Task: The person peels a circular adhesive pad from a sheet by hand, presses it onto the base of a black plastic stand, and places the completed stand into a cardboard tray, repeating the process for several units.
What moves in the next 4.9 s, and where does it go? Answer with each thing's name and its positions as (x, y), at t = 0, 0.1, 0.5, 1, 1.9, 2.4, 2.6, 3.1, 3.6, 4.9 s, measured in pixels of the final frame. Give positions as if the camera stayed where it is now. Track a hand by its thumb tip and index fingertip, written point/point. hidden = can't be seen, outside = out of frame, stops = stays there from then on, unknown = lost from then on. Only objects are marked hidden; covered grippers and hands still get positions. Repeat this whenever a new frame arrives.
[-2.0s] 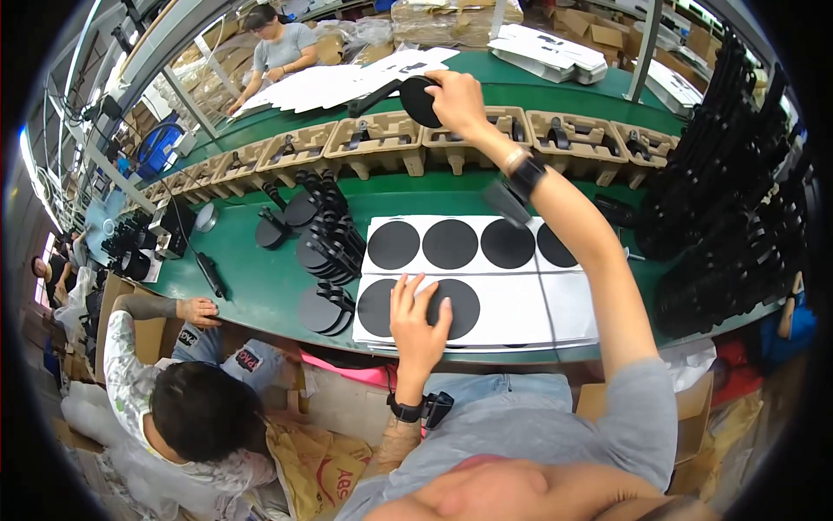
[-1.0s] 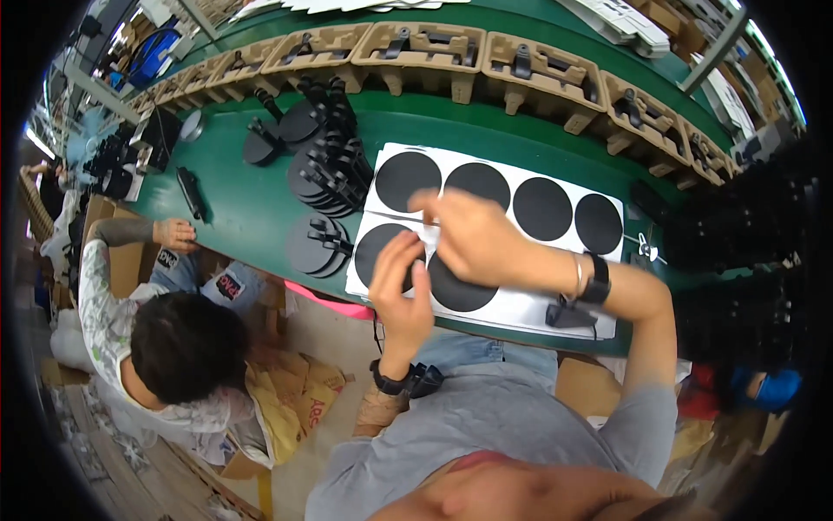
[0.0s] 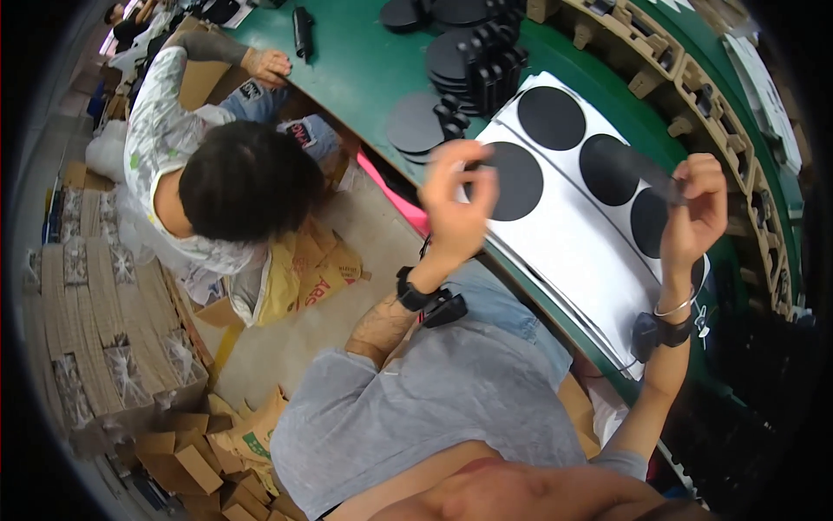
black plastic stand with round base: (423, 121) (423, 121) (413, 122) (471, 186) (544, 226) (521, 226) (508, 205) (544, 158) (604, 9) hidden
round black adhesive pad: (643, 173) (616, 193) (557, 175) (542, 222) (562, 239) (566, 258) (554, 254) (592, 204) hidden hidden
round black adhesive pad: (508, 181) (508, 181) (508, 181) (508, 181) (508, 181) (508, 181) (508, 181) (508, 181) (508, 181) (484, 156)
left hand: (489, 176)/(481, 157) (435, 152)/(409, 119) (413, 146)/(408, 95) (399, 192)/(459, 103) (476, 233)/(532, 137) (520, 260)/(520, 141) (489, 228)/(489, 132) (533, 209)/(542, 173) (544, 185)/(554, 166) (519, 174)/(527, 138)
right hand: (669, 191)/(685, 195) (644, 194)/(660, 197) (590, 197)/(598, 193) (575, 230)/(592, 223) (584, 237)/(596, 234) (560, 211)/(574, 217) (536, 220)/(565, 196) (580, 163)/(586, 138) outside (505, 149)/(507, 127)

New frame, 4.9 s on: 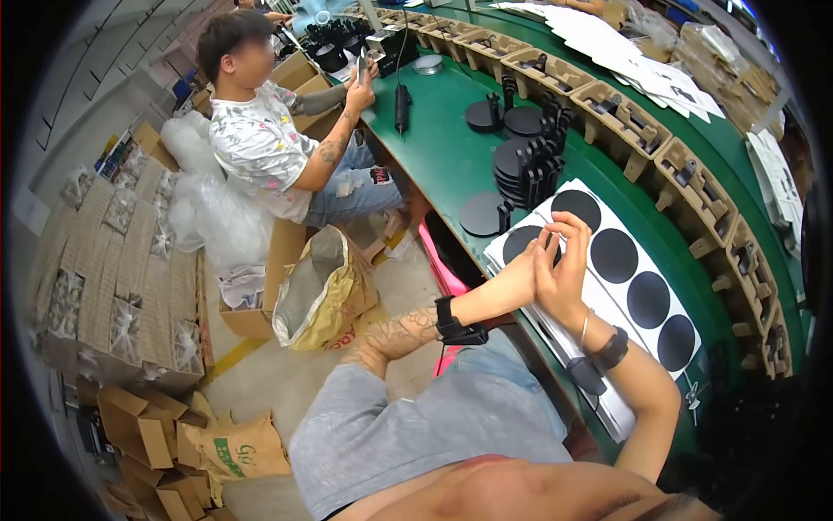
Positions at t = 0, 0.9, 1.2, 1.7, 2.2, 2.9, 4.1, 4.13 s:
black plastic stand with round base: (484, 214) (484, 214) (484, 214) (457, 215) (433, 196) (469, 191) (467, 180) (470, 181)
round black adhesive pad: (526, 246) (384, 185) (451, 253) (461, 252) (470, 228) (480, 198) (465, 199) (468, 200)
left hand: (548, 281)/(563, 250) (342, 182)/(341, 175) (412, 234)/(408, 223) (437, 250)/(453, 197) (387, 204)/(419, 179) (432, 207)/(467, 179) (417, 226)/(436, 181) (421, 227)/(438, 182)
right hand: (543, 249)/(550, 228) (484, 253)/(496, 235) (458, 282)/(452, 271) (465, 280)/(459, 274) (478, 242)/(480, 238) (503, 233)/(502, 231) (483, 259)/(495, 224) (483, 263)/(488, 231)

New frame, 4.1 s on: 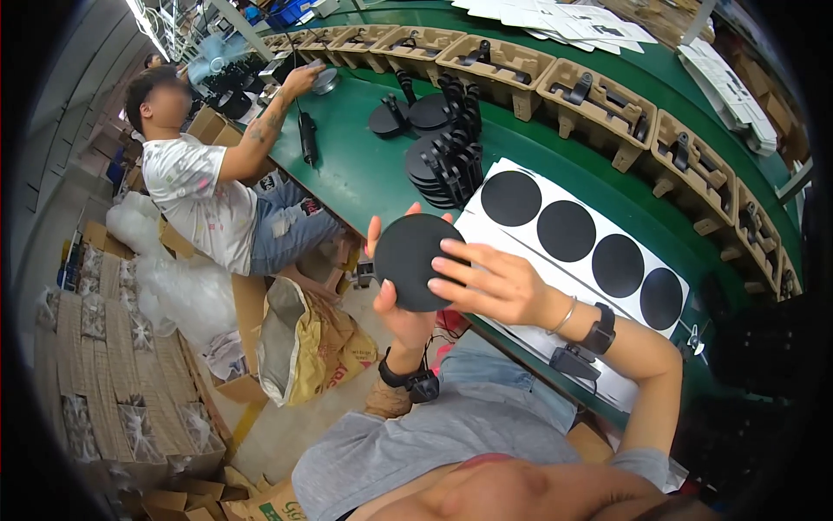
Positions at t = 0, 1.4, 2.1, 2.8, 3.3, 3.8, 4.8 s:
black plastic stand with round base: (414, 263) (433, 267) (435, 259) (424, 262) (428, 262) (419, 262) (431, 253)
round black adhesive pad: (420, 263) (439, 260) (439, 251) (428, 256) (431, 253) (422, 256) (434, 245)
left hand: (380, 287)/(381, 215) (437, 284)/(431, 264) (428, 272)/(427, 262) (422, 268)/(414, 260) (422, 273)/(411, 267) (411, 271)/(404, 261) (428, 273)/(423, 262)
right hand: (460, 291)/(454, 260) (457, 273)/(451, 265) (459, 268)/(450, 258) (459, 262)/(446, 254) (458, 262)/(445, 254) (446, 263)/(443, 254) (449, 270)/(440, 260)

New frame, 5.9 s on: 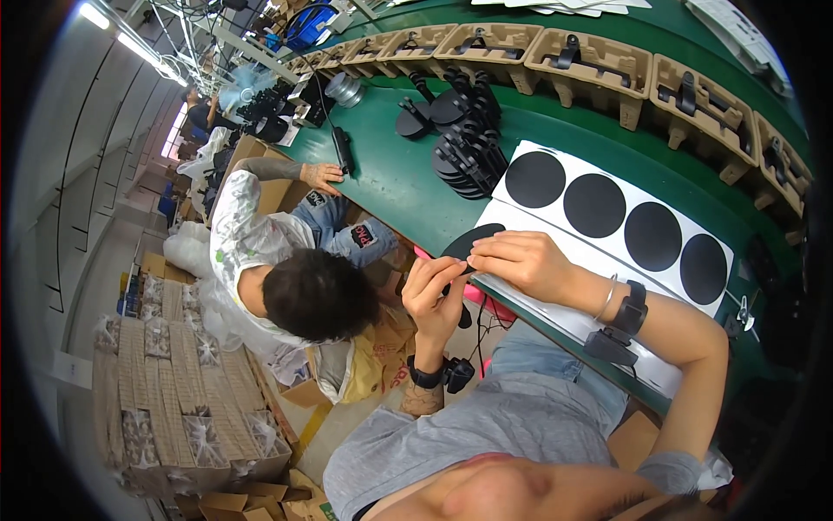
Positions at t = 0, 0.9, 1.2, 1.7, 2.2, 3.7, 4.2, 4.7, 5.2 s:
black plastic stand with round base: (467, 251) (474, 248) (473, 252) (470, 257) (461, 271) hidden hidden hidden hidden
white backing sheet: (570, 300) (570, 300) (570, 300) (570, 300) (570, 300) (575, 300) hidden (687, 452) (686, 454)
left hand: (465, 273)/(461, 265) (470, 269)/(467, 263) (467, 267)/(459, 261) (462, 265)/(450, 262) (447, 265)/(435, 257) (507, 259)/(508, 235) (476, 230)/(470, 204) (486, 239)/(485, 216) (486, 239)/(488, 219)
right hand: (490, 269)/(479, 261) (493, 266)/(480, 256) (492, 264)/(480, 251) (492, 261)/(477, 252) (477, 269)/(464, 257) (568, 332)/(603, 279) unknown

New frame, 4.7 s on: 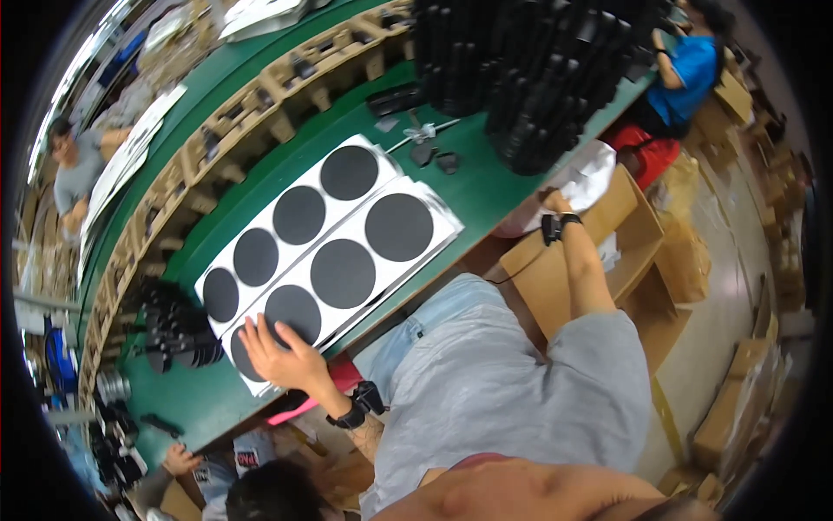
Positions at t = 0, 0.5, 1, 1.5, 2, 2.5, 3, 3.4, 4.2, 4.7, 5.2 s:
black plastic stand with round base: (186, 341) (186, 341) (186, 341) (186, 341) (175, 332) (185, 392) (237, 337) (243, 331) (239, 326) (224, 100) (258, 77)
round black adhesive pad: (398, 227) (398, 227) (404, 210) (450, 125) (352, 173) (302, 267) (279, 309) (273, 313) (253, 307) (230, 99) hidden
white backing sheet: (573, 185) (543, 180) (543, 180) (543, 180) (543, 180) (543, 180) (543, 180) (543, 180) (543, 180) (543, 180) hidden
left hand: (274, 324)/(257, 315) (275, 324)/(260, 314) (294, 302)/(274, 289) (197, 344)/(184, 346) (205, 326)/(169, 313) (230, 405)/(195, 340) (259, 365)/(246, 275) (281, 339)/(251, 272) (264, 351)/(249, 289) (284, 281)/(252, 269) (279, 276)/(255, 273)
right hand: (541, 199)/(542, 196) (426, 216)/(407, 208) (421, 189)/(409, 183) (480, 102)/(488, 101) (400, 147)/(411, 142) (345, 234)/(349, 208) (321, 275)/(323, 255) (320, 281)/(321, 256) (311, 291)/(290, 293) (226, 76)/(227, 68) (231, 114)/(244, 100)

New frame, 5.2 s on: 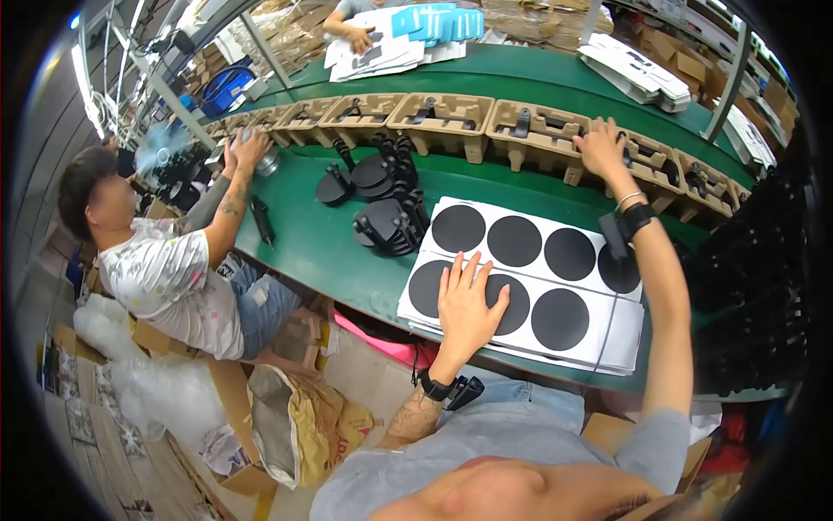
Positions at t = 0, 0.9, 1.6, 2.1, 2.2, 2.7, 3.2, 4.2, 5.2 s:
black plastic stand with round base: (383, 221) (383, 221) (387, 219) (406, 257) (417, 257) (436, 251) (440, 257) (484, 225) (567, 128)
round black adhesive pad: (560, 319) (600, 319) (452, 274) (448, 265) (447, 263) (453, 261) (452, 256) (492, 217) hidden
left hand: (499, 290)/(484, 266) (506, 279)/(490, 253) (388, 252)/(384, 197) (370, 268)/(400, 225) (384, 268)/(415, 223) (400, 265)/(431, 216) (458, 267)/(427, 221) (482, 264)/(468, 242) (560, 275)/(553, 266)
right hand: (566, 144)/(579, 144) (631, 279)/(632, 277) (484, 271)/(485, 260) (474, 258)/(484, 246) (474, 257)/(484, 247) (478, 253)/(488, 246) (467, 245)/(485, 241) (514, 212)/(508, 194) (565, 129)/(582, 130)

